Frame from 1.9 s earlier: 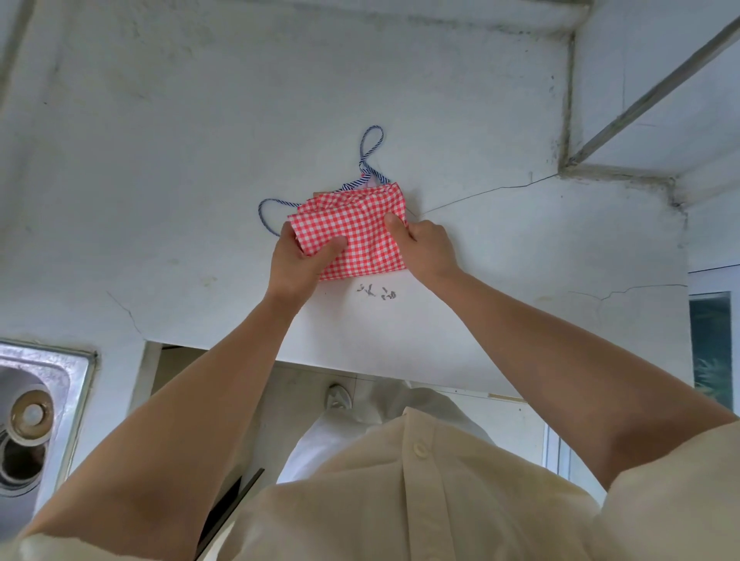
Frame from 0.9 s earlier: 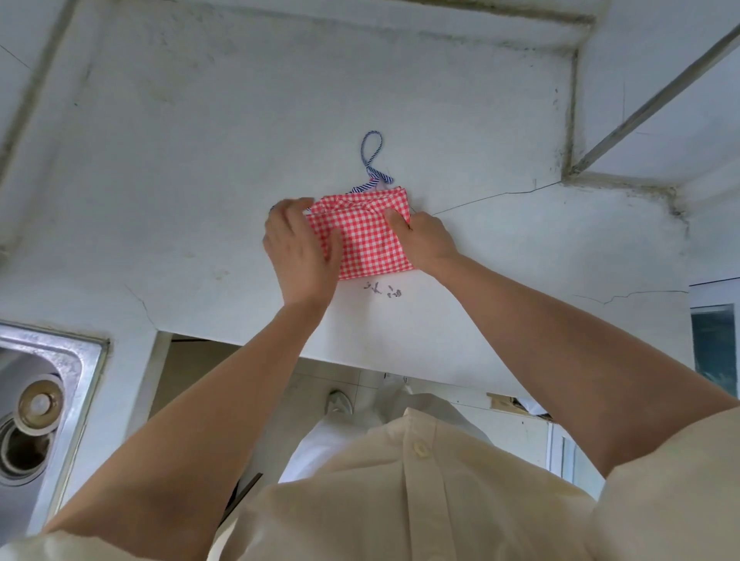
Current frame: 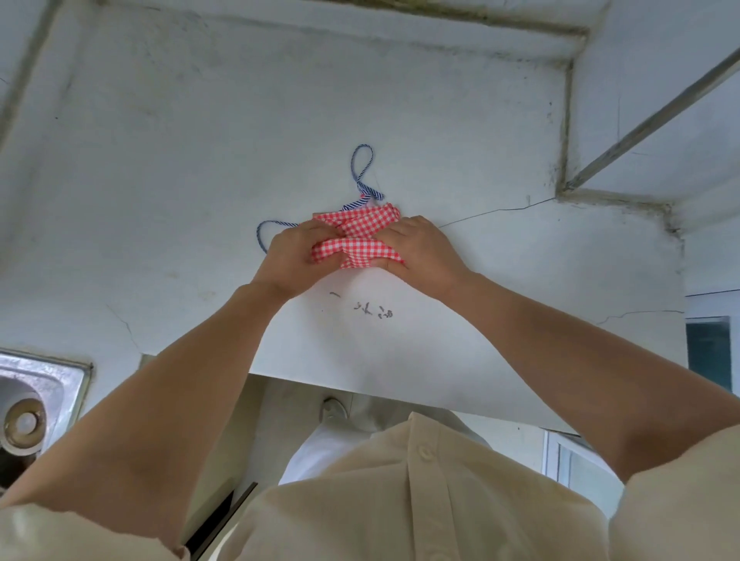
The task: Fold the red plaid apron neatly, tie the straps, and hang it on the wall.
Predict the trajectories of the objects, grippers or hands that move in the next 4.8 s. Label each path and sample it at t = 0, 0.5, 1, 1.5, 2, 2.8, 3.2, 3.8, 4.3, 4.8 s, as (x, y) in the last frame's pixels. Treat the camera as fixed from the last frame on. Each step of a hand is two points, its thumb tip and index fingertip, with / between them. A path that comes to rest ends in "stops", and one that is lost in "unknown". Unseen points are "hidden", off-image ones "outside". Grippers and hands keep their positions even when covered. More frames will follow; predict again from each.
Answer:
red plaid apron: (357, 241) (350, 228) (350, 233) (337, 261) (285, 326) (298, 424) (301, 424) (314, 425) (340, 389) (300, 323)
left hand: (347, 255)/(343, 239) (326, 211)/(320, 220) (325, 210)/(302, 206) (334, 251)/(340, 272) (286, 320)/(296, 311) (311, 427)/(302, 386) (308, 441)/(324, 399) (306, 448)/(320, 388) (322, 420)/(342, 374) (291, 338)/(292, 315)
right hand: (370, 259)/(378, 238) (358, 208)/(372, 197) (356, 215)/(383, 214) (359, 260)/(374, 276) (330, 360)/(317, 352) (286, 399)/(297, 396) (298, 371)/(315, 385) (305, 379)/(318, 391) (383, 343)/(375, 361) (362, 339)/(348, 351)

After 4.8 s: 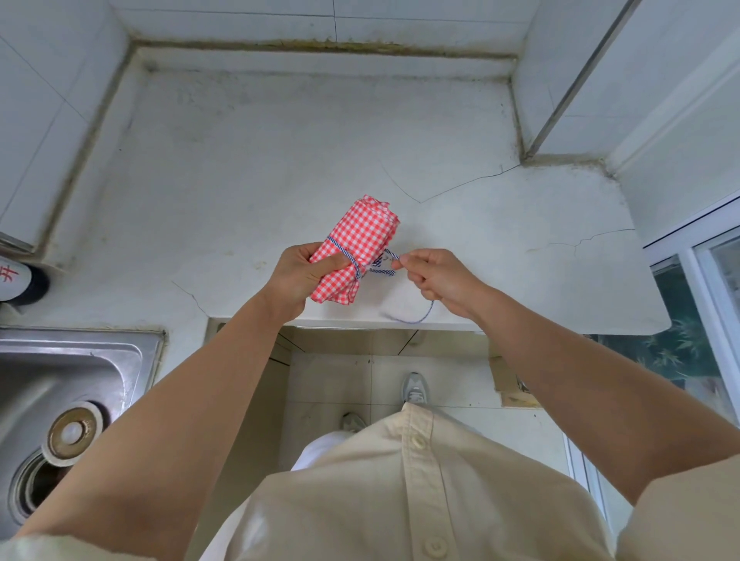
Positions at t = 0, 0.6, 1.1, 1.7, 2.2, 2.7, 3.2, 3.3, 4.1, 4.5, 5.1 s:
red plaid apron: (353, 251) (354, 240) (388, 327) (373, 283) (367, 268) (376, 272) (370, 262) (365, 261) (366, 272) (361, 268) (377, 264)
left hand: (348, 259)/(342, 252) (351, 250)/(348, 249) (380, 330)/(386, 322) (378, 275)/(361, 281) (364, 269)/(353, 280) (374, 277)/(361, 288) (363, 264)/(353, 267) (357, 264)/(346, 267) (361, 279)/(345, 267) (351, 281)/(337, 268) (372, 280)/(359, 251)
right hand: (402, 256)/(392, 268) (367, 281)/(360, 297) (396, 308)/(400, 330) (378, 244)/(387, 257) (382, 271)/(377, 287) (379, 283)/(378, 290) (385, 266)/(375, 263) (380, 272)/(374, 253) (376, 276)/(377, 277) (372, 271)/(381, 276) (373, 256)/(385, 271)

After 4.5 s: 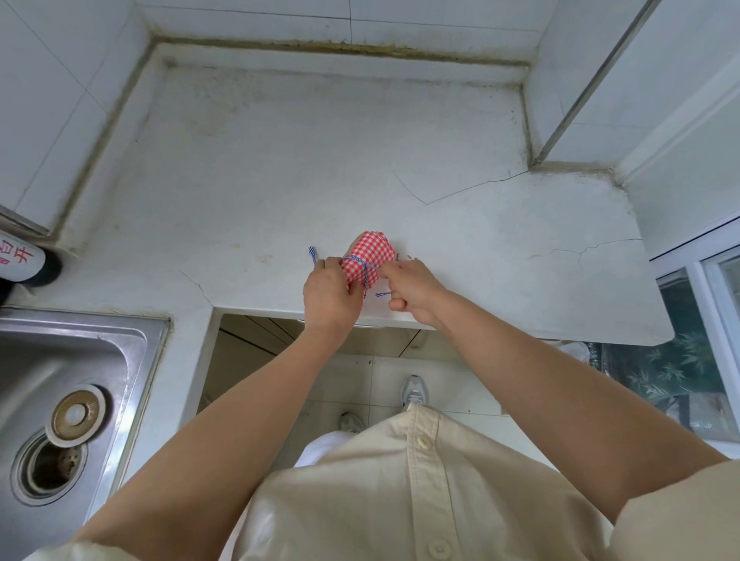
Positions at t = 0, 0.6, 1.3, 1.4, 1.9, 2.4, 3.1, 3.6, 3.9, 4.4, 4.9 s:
red plaid apron: (364, 265) (380, 261) (398, 254) (405, 256) (416, 253) (427, 241) (415, 239) (415, 237) (414, 239) (410, 235) (406, 232)
left hand: (353, 277)/(340, 264) (374, 276)/(363, 248) (369, 240)/(368, 228) (381, 241)/(382, 231) (419, 220)/(422, 212) (427, 213)/(433, 208) (419, 219)/(427, 218) (422, 217)/(430, 217) (423, 220)/(429, 219) (419, 214)/(421, 213) (409, 211)/(411, 208)
right hand: (375, 268)/(383, 273) (376, 253)/(387, 268) (386, 251)/(380, 253) (388, 253)/(386, 257) (425, 244)/(407, 241) (443, 235)/(447, 223) (444, 236)/(455, 248) (428, 215)/(432, 234) (427, 212)/(429, 229) (426, 225)/(425, 224) (408, 222)/(413, 216)

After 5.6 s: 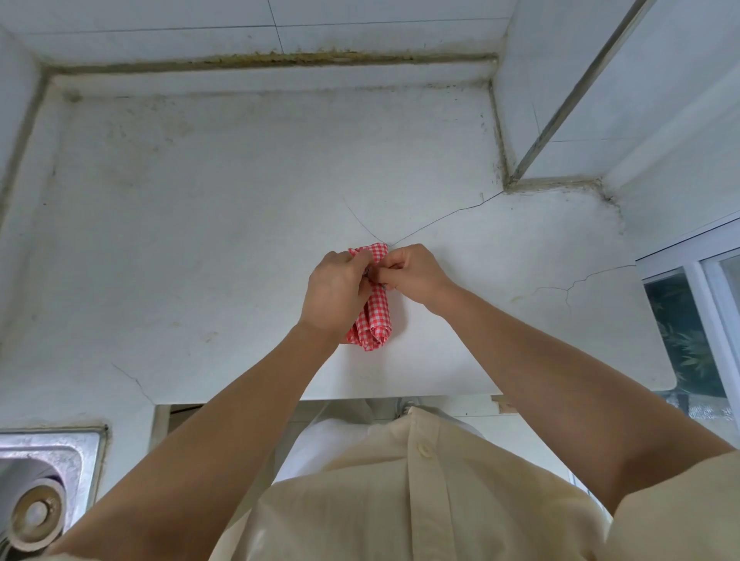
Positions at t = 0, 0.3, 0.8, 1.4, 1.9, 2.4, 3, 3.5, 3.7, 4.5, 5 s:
left hand: (356, 280)/(361, 270) (359, 262)/(360, 265) (377, 267)/(358, 286) (358, 268)/(357, 273) (360, 276)/(356, 285) (365, 278)/(370, 272) (358, 280)/(363, 275) (361, 280)/(362, 284) (361, 280)/(363, 284) (355, 286)/(357, 285) (351, 285)/(349, 273)
right hand: (372, 276)/(371, 275) (376, 272)/(375, 271) (382, 275)/(372, 273) (377, 276)/(380, 275) (390, 276)/(395, 274) (381, 281)/(383, 283) (365, 273)/(373, 275) (365, 275)/(363, 273) (369, 285)/(370, 280) (359, 291)/(361, 285) (363, 290)/(364, 284)

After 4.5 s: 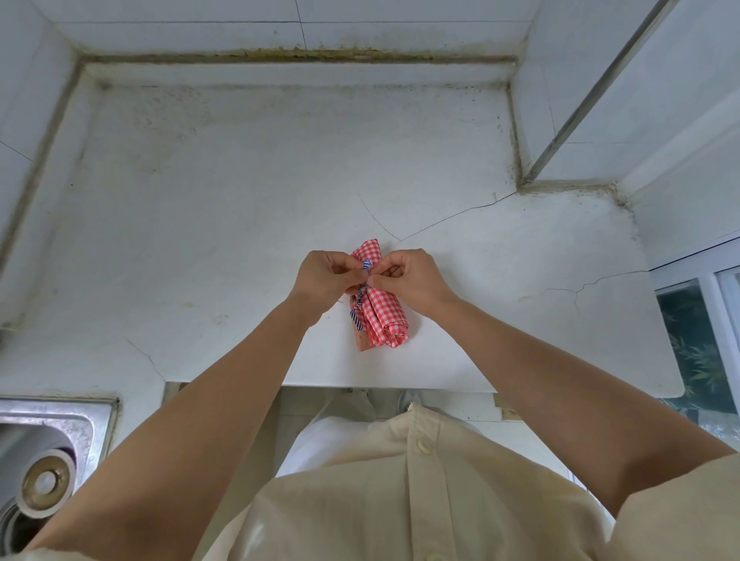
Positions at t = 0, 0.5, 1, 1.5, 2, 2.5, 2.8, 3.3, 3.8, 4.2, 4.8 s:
red plaid apron: (377, 297) (371, 295) (372, 293) (374, 292) (373, 292) (371, 291) (371, 289) (385, 261) (503, 277) (624, 307) outside
left hand: (365, 276)/(366, 275) (361, 275)/(359, 263) (357, 270)/(363, 274) (366, 271)/(371, 268) (367, 271)/(370, 270) (350, 266)/(346, 275) (367, 265)/(336, 275) (379, 258)/(373, 259) (515, 237)/(489, 249) (650, 259)/(601, 259) outside/(729, 288)
right hand: (368, 281)/(371, 276) (372, 280)/(373, 275) (370, 276)/(375, 274) (372, 264)/(377, 280) (375, 266)/(371, 276) (378, 268)/(383, 280) (388, 273)/(388, 279) (400, 274)/(423, 213) (510, 274)/(508, 279) (644, 309)/(620, 304) outside

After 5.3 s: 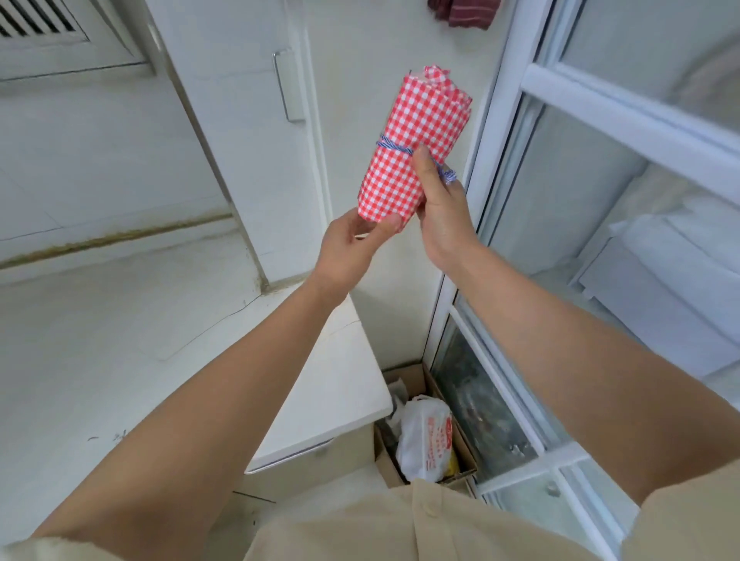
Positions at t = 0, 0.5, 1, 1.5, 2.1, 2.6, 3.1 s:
red plaid apron: (413, 148) outside outside outside outside outside outside
left hand: (401, 217)/(392, 211) (526, 6)/(468, 3) outside outside outside outside outside
right hand: (413, 156)/(405, 159) outside outside outside outside outside outside

